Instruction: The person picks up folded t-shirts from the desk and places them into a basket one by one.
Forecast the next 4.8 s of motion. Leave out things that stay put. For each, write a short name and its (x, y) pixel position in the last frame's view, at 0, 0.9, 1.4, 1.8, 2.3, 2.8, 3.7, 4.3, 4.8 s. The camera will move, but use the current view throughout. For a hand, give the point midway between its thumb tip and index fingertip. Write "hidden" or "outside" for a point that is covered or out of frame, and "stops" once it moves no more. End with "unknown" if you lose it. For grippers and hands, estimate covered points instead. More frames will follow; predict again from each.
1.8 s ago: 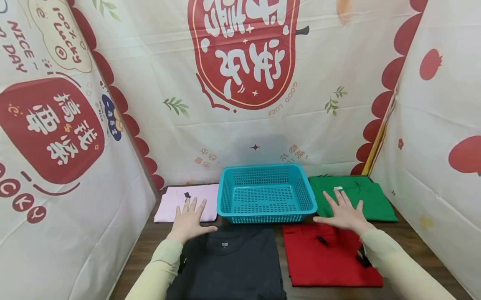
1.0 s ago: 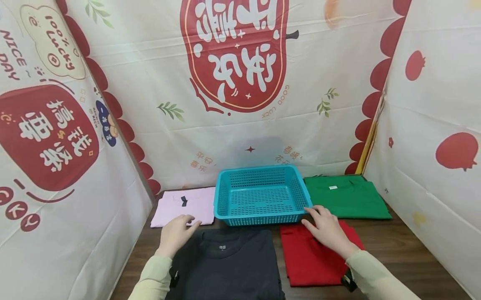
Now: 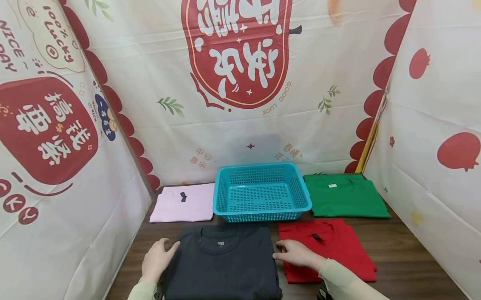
left hand: (180, 243) (185, 245) (187, 250) (190, 252) (190, 251) (192, 246) (189, 248) stops
right hand: (282, 252) (277, 258) (272, 256) (271, 253) (269, 252) stops

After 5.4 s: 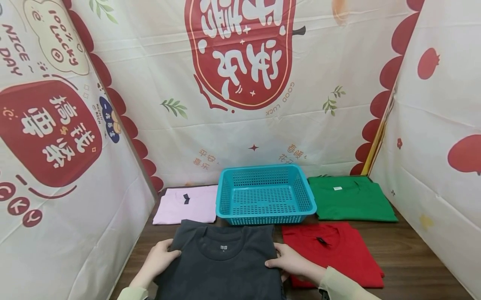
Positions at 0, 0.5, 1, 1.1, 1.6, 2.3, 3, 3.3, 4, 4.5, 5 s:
dark gray folded t-shirt: (222, 267) (219, 265) (216, 263) (216, 262) (216, 256) (228, 246) (238, 236) (243, 231) (250, 218) (254, 209) (257, 201)
left hand: (187, 248) (184, 245) (180, 241) (179, 241) (180, 235) (190, 226) (199, 216) (203, 213) (210, 202) (215, 196) (218, 189)
right hand: (271, 255) (270, 253) (268, 250) (267, 250) (270, 242) (283, 231) (293, 220) (297, 215) (303, 203) (308, 194) (309, 186)

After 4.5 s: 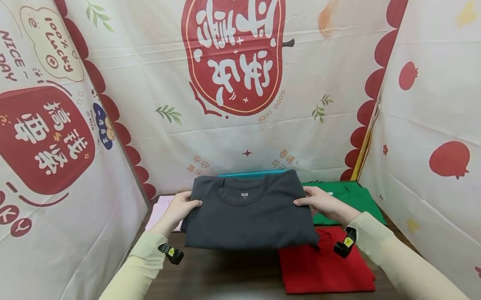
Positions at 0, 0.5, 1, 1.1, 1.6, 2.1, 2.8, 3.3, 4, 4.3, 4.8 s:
dark gray folded t-shirt: (248, 212) (252, 204) (254, 198) (254, 198) (255, 195) (256, 190) (257, 185) (257, 185) (257, 187) stops
left hand: (209, 200) (213, 193) (217, 188) (217, 187) (220, 185) (222, 179) (224, 174) (227, 174) (230, 175) stops
right hand: (300, 196) (301, 189) (302, 182) (301, 181) (302, 179) (301, 174) (301, 168) (300, 168) (297, 170) stops

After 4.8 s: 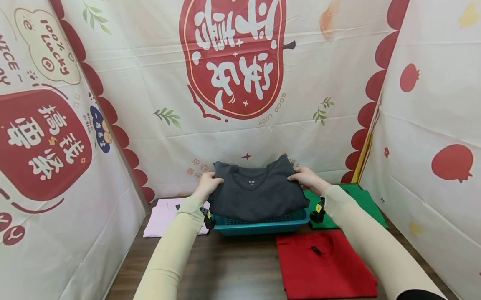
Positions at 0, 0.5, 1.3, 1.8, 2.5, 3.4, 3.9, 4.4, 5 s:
dark gray folded t-shirt: (256, 194) (255, 196) (255, 199) (255, 201) (256, 202) (257, 206) stops
left hand: (231, 180) (232, 181) (233, 185) (232, 188) (233, 191) (234, 194) (233, 195) stops
right hand: (295, 175) (293, 177) (292, 180) (292, 182) (292, 185) (292, 189) (292, 192) stops

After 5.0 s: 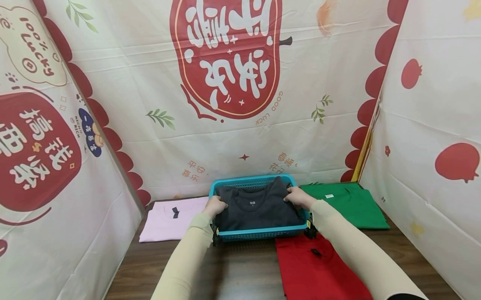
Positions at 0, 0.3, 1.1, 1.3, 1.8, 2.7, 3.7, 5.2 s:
left hand: (231, 201) (231, 202) (231, 203) (230, 202) (230, 200) (239, 198) (239, 203) (255, 198)
right hand: (291, 197) (292, 196) (293, 196) (293, 197) (293, 196) (284, 194) (284, 197) (300, 189)

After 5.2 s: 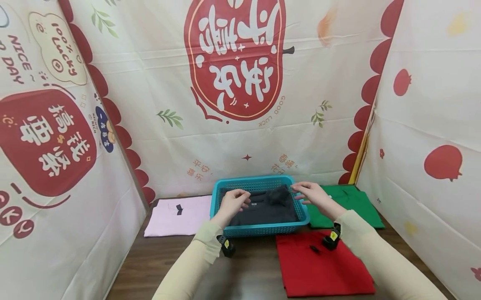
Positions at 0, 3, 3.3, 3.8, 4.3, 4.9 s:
left hand: (258, 195) (289, 246) (288, 246) (289, 249) (292, 257) (286, 260)
right hand: (300, 187) (352, 253) (351, 253) (354, 252) (356, 253) (349, 258)

